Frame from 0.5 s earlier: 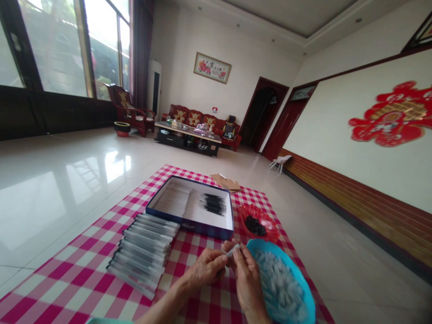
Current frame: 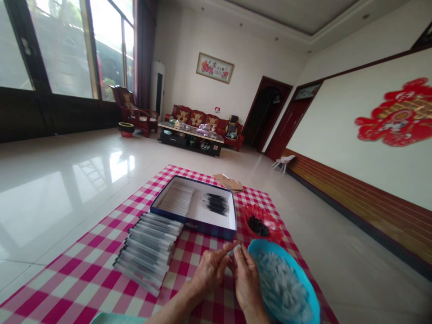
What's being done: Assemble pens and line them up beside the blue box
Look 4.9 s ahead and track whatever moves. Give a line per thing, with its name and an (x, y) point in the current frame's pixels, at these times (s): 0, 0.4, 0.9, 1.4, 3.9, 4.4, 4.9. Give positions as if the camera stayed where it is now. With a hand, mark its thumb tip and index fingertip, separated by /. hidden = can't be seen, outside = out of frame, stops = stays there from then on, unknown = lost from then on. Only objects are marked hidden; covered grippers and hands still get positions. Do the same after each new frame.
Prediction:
capped clear pen: (231, 253) (228, 249) (200, 233) (134, 234) hidden hidden hidden
left hand: (228, 257)/(236, 244) (227, 252)/(230, 261) (197, 238)/(204, 234) (142, 221)/(143, 219) (189, 193)/(189, 188) unknown

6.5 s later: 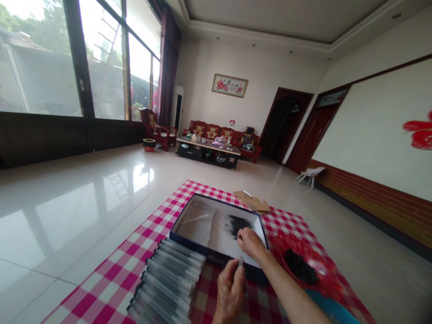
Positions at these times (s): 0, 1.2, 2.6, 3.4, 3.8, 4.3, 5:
clear pen barrel: (241, 266) (261, 290) (253, 282) hidden hidden (258, 283) (262, 291)
small black pen end plug: hidden hidden hidden hidden hidden (274, 281) (267, 288)
left hand: (243, 266)/(246, 268) (264, 296)/(266, 284) (248, 285)/(252, 270) (247, 287)/(255, 271) (249, 287)/(257, 273) (253, 290)/(258, 279) (258, 295)/(264, 288)
right hand: (241, 238)/(238, 240) (308, 278)/(327, 264) (268, 298)/(257, 273) (296, 259)/(291, 258) (287, 249)/(288, 248) (279, 286)/(275, 275) (270, 292)/(267, 282)

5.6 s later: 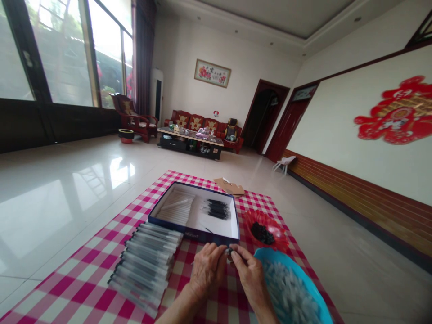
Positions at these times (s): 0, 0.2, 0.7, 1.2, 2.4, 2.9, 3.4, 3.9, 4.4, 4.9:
clear pen barrel: (227, 254) (228, 255) (229, 254) (231, 259) (230, 259) (230, 259) (227, 237) (213, 248) (228, 253) (234, 260)
left hand: (224, 253)/(228, 252) (225, 253)/(229, 254) (226, 255)/(230, 257) (227, 257)/(231, 259) (228, 258)/(231, 261) (228, 258)/(230, 264) (225, 255)/(227, 254) (217, 240)/(216, 232) (231, 258)/(234, 249) (236, 261)/(240, 262)
right hand: (232, 250)/(230, 246) (234, 250)/(231, 250) (237, 246)/(234, 257) (237, 247)/(234, 260) (235, 251)/(234, 263) (233, 250)/(236, 268) (251, 241)/(243, 255) (221, 268)/(218, 287) unknown

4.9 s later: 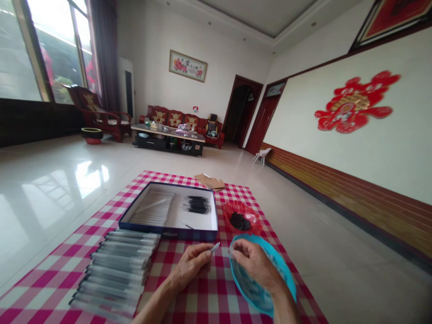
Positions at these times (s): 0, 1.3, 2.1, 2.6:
translucent pen cap: (232, 249) (219, 241) (216, 239) (214, 238)
left hand: (212, 251)/(218, 251) (211, 251)/(217, 253) (210, 247)/(209, 264) (205, 249)/(210, 254)
right hand: (234, 251)/(232, 253) (220, 240)/(219, 236) (215, 237)/(213, 235) (212, 237)/(211, 234)

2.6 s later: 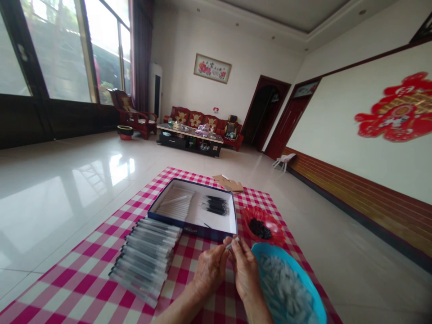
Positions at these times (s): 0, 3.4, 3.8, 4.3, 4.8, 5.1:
clear pen barrel: hidden (187, 193) (207, 205) (247, 242) (240, 236) (238, 248)
black ink refill: hidden hidden (225, 209) (267, 237) (254, 233) (253, 239)
left hand: (226, 251)/(230, 257) (190, 190)/(192, 201) (211, 202)/(213, 202) (246, 242)/(254, 243) (239, 242)/(245, 249) (239, 252)/(238, 264)

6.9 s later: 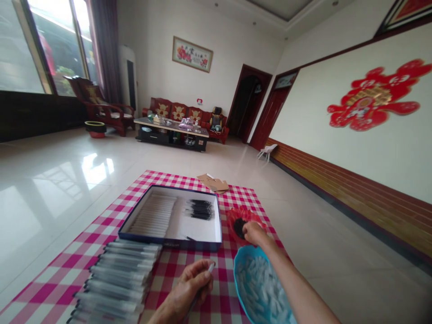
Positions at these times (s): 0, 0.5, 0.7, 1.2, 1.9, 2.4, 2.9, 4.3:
clear pen barrel: (208, 274) (209, 272) (209, 271) (210, 270) (210, 271) (211, 274) (211, 273) (198, 303)
small black pen end plug: hidden hidden hidden (234, 235) (217, 263) hidden hidden (205, 305)
left hand: (211, 271)/(213, 266) (211, 272)/(213, 267) (211, 272)/(213, 267) (210, 273)/(214, 267) (209, 274)/(214, 267) (210, 277)/(215, 270) (211, 277)/(216, 271) (194, 301)/(194, 312)
right hand: (241, 223)/(243, 220) (237, 231)/(238, 229) (237, 231)/(238, 231) (233, 237)/(231, 232) (219, 263)/(217, 259) (218, 266)/(215, 262) (217, 266)/(215, 260) (209, 292)/(203, 305)

